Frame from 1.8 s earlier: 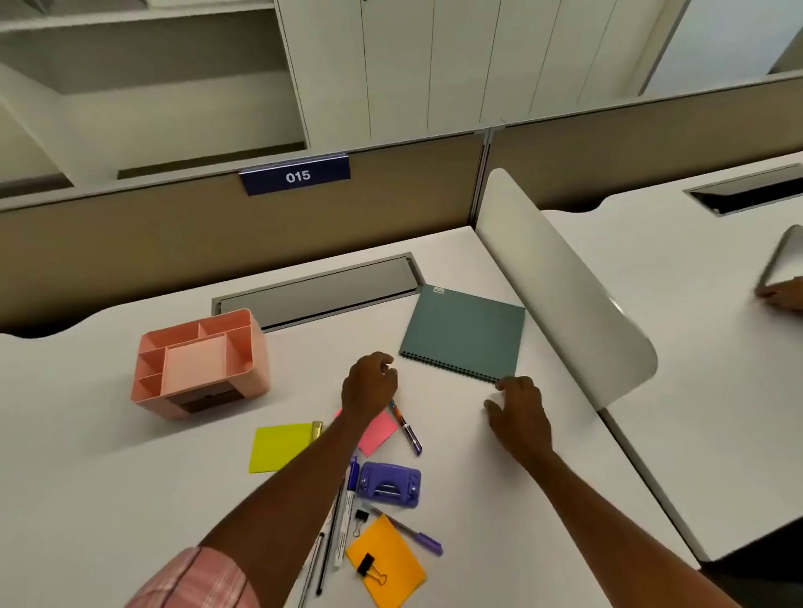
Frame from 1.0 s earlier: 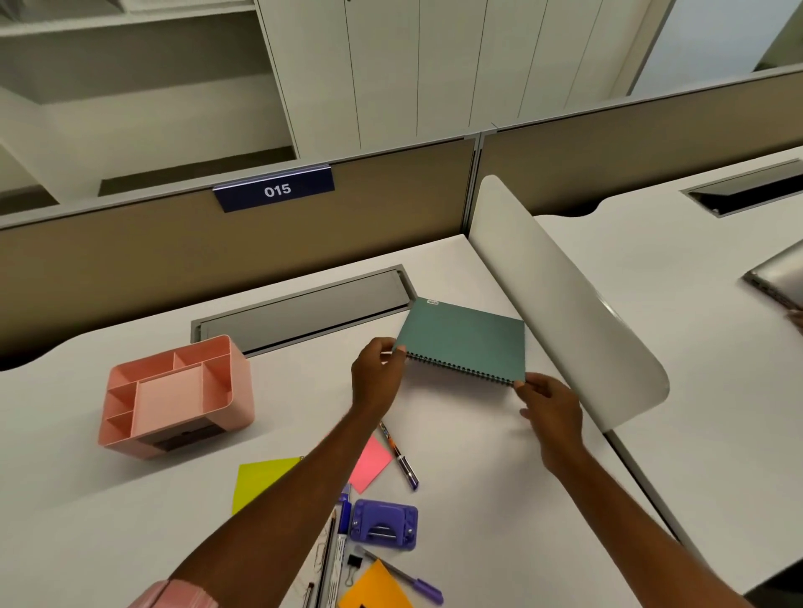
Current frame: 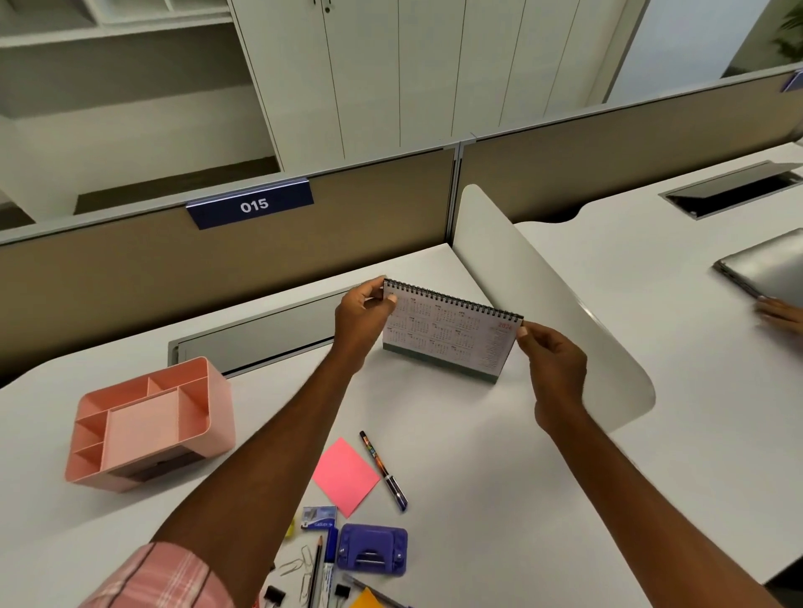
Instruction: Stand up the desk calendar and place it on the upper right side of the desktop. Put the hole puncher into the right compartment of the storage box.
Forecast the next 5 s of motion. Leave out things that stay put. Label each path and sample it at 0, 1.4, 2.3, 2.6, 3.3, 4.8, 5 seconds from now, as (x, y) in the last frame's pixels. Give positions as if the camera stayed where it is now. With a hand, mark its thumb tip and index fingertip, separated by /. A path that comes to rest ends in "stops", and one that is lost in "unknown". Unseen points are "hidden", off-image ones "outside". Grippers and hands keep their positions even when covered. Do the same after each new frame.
purple hole puncher: (373, 549) (373, 549) (373, 549) (373, 549) (372, 546) (186, 429) (169, 408)
left hand: (392, 296)/(386, 279) (391, 371)/(378, 316) (385, 383)/(350, 340) (377, 427)/(350, 388) (302, 551)/(282, 507) (162, 446)/(172, 433) (137, 433)/(143, 398)
right hand: (523, 330)/(523, 325) (472, 391)/(489, 360) (498, 394)/(532, 377) (481, 429)/(505, 411) (366, 575)/(381, 516) (180, 458)/(182, 410) (169, 432)/(159, 390)

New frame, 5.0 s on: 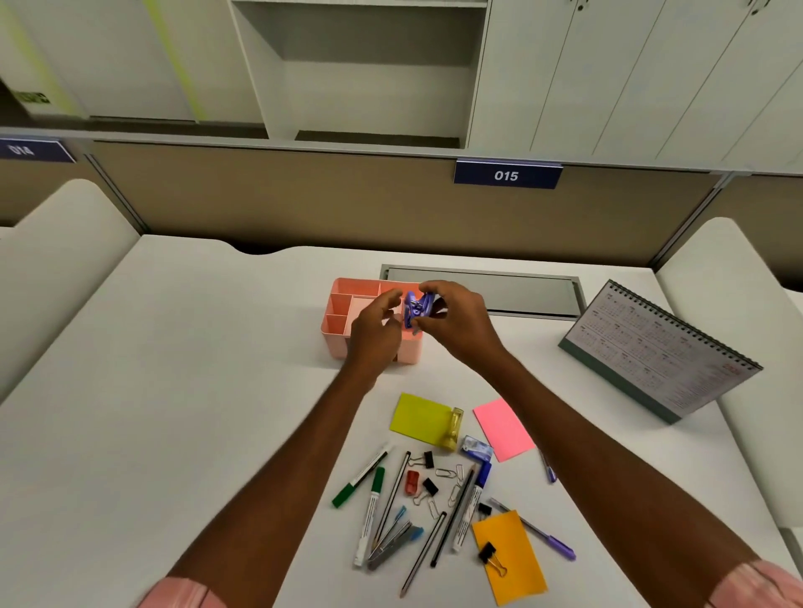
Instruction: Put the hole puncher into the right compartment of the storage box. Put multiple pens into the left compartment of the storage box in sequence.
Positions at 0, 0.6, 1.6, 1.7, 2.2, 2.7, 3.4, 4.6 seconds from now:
purple hole puncher: (418, 308) (417, 303) (410, 329) stops
white marker with blue cap: (472, 505) (472, 505) (472, 505) (472, 505) (472, 505) (472, 505) (478, 487) (311, 311)
left hand: (394, 317)/(403, 294) (409, 332)/(398, 287) (401, 331)/(400, 316) (401, 329)/(401, 315) (423, 371)/(415, 349) (457, 474)/(460, 458) (488, 494)/(478, 478) (301, 302)/(297, 296)
right hand: (420, 325)/(423, 292) (412, 315)/(415, 288) (421, 352)/(406, 325) (423, 354)/(408, 324) (444, 378)/(434, 336) (506, 491)/(486, 478) (518, 492)/(485, 479) (395, 516)/(373, 507)

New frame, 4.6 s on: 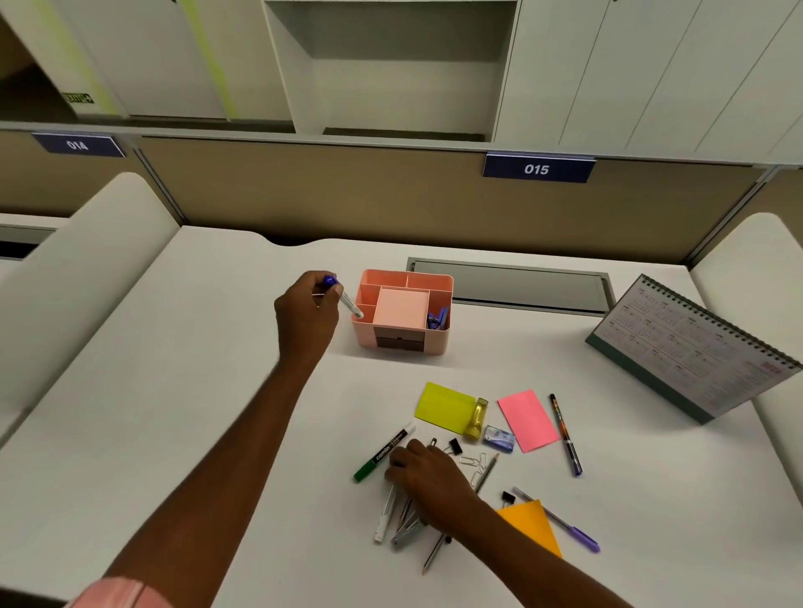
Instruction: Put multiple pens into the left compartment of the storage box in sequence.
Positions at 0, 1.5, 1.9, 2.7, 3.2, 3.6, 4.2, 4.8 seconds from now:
white marker with blue cap: (344, 297) (364, 282) stops
white marker with green cap: (388, 508) (440, 431) (434, 403) (369, 324) (364, 281) (374, 292) stops
white marker with green cap: (383, 454) (383, 454) (383, 454) (383, 454) (387, 468) (389, 465) (391, 465) (416, 403)
left hand: (335, 288)/(331, 283) (360, 285)/(337, 267) (444, 385)/(440, 370) (355, 305)/(346, 296) (357, 263)/(347, 256) (372, 275)/(366, 271) (376, 272)/(371, 266) (414, 349)/(419, 358)
right hand: (420, 499)/(399, 488) (439, 430)/(435, 408) (436, 395)/(438, 375) (396, 456)/(389, 420) (408, 479)/(385, 463) (406, 475)/(386, 457) (403, 482)/(385, 464) (417, 410)/(417, 405)

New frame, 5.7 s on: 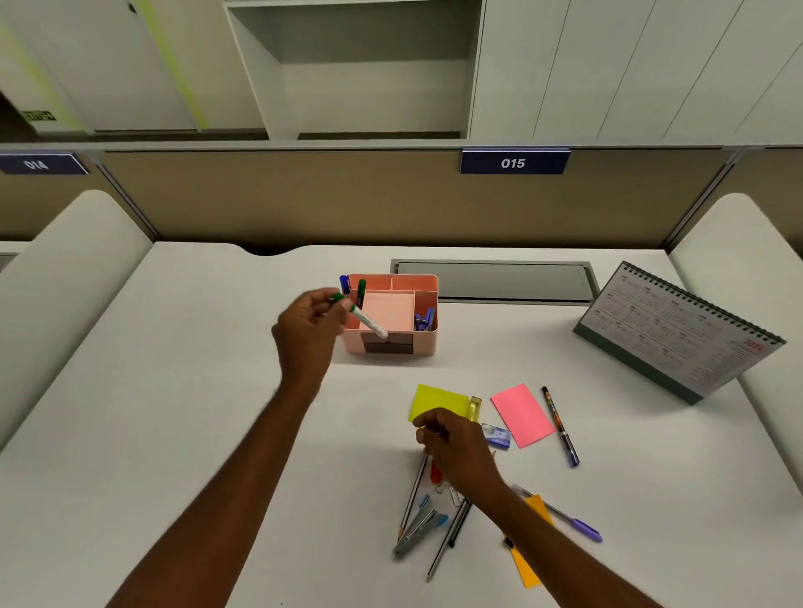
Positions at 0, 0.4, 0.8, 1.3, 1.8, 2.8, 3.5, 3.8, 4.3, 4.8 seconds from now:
white marker with green cap: (361, 316) (344, 285) (349, 295) (350, 298) stops
dark striped pencil: (413, 495) (413, 495) (413, 495) (413, 495) (413, 495) (421, 470) (423, 452) (375, 366) (337, 304) (346, 312)
dark striped pencil: (463, 516) (463, 516) (463, 516) (463, 516) (463, 516) (463, 516) (463, 516) (463, 516) (479, 503) (481, 487)
left hand: (344, 303)/(338, 296) (339, 271)/(329, 270) (348, 285)/(335, 287) (346, 284)/(332, 285) (403, 374)/(400, 370) (423, 478)/(415, 481) (398, 433)/(409, 426) (347, 361)/(344, 356) (312, 288)/(307, 287) (331, 297)/(326, 297)
right hand: (424, 432)/(416, 426) (422, 444)/(413, 440) (432, 442)/(423, 440) (435, 441)/(427, 434) (440, 465)/(432, 459) (450, 491)/(438, 464) (461, 482)/(459, 479) (480, 446)/(495, 454) (489, 452)/(493, 454) (490, 443)/(501, 454)

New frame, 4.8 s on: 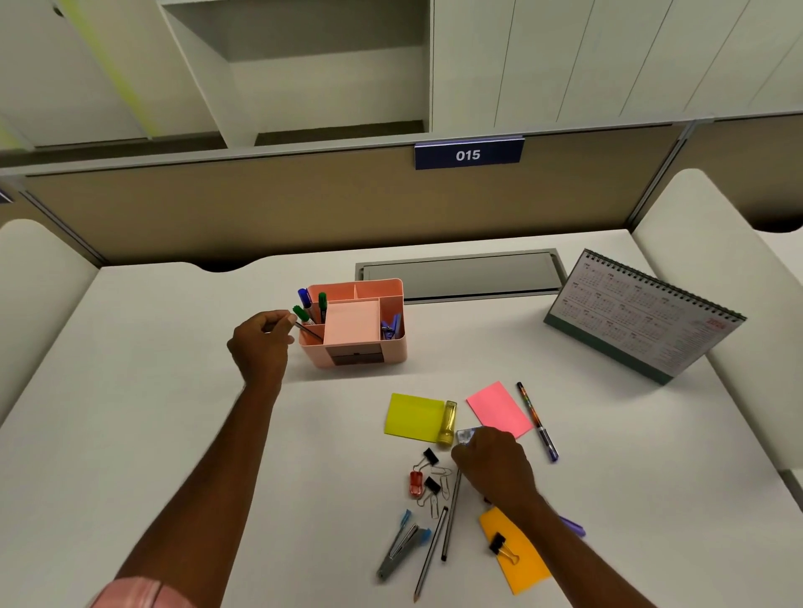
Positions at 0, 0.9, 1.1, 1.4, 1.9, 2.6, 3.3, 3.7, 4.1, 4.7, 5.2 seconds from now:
dark striped pencil: (453, 509) (426, 460) (409, 468) (389, 464) (294, 347) (296, 334) (302, 328) stops
dark striped pencil: (430, 554) (430, 554) (430, 554) (430, 554) (430, 554) (441, 553) (439, 511) (438, 487) (433, 500) (339, 406) (295, 330)
left hand: (289, 315)/(284, 315) (375, 382)/(371, 371) (426, 436)/(426, 414) (388, 419)/(391, 401) (255, 348)/(249, 340) (277, 320)/(271, 321) (287, 314)/(278, 319) (336, 386)/(338, 381) (428, 485)/(430, 474) (310, 398)/(310, 396) (271, 317)/(268, 316)
right hand: (466, 450)/(478, 461) (440, 415)/(442, 426) (426, 415)/(424, 421) (409, 437)/(410, 441) (445, 595)/(428, 592) (444, 584)/(421, 575) (418, 528)/(412, 526) (437, 487)/(434, 488) (438, 487)/(439, 489) (455, 496)/(451, 482) (454, 504)/(450, 496)

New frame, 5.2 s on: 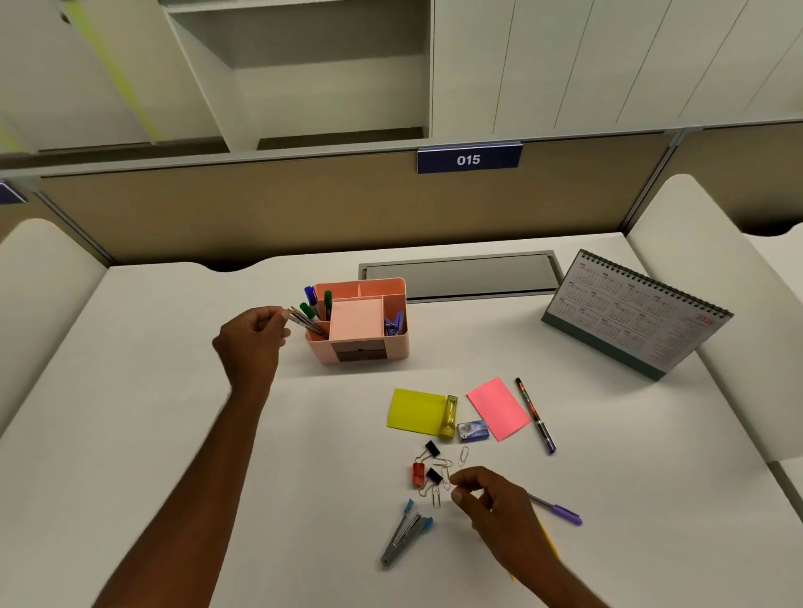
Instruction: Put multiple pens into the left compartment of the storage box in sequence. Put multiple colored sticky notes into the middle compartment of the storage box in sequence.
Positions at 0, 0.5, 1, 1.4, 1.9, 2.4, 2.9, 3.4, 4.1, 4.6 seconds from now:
gray and blue stapler: (405, 535) (405, 535) (405, 535) (405, 535) (405, 534) (402, 435) (372, 323) (348, 273) (351, 292) (348, 290)
left hand: (281, 312)/(277, 311) (297, 323)/(295, 323) (301, 320)/(288, 326) (359, 401)/(347, 391) (382, 470)/(385, 461) (399, 453)/(407, 427) (357, 403)/(353, 382) (364, 419)/(358, 392) stops
right hand: (456, 492)/(452, 483) (461, 489)/(456, 485) (448, 503)/(446, 493) (433, 534)/(409, 508) (419, 535)/(412, 519) (406, 431)/(401, 423) (378, 328)/(366, 310) (346, 271)/(337, 263) (355, 288)/(343, 292) (367, 292)/(336, 285)

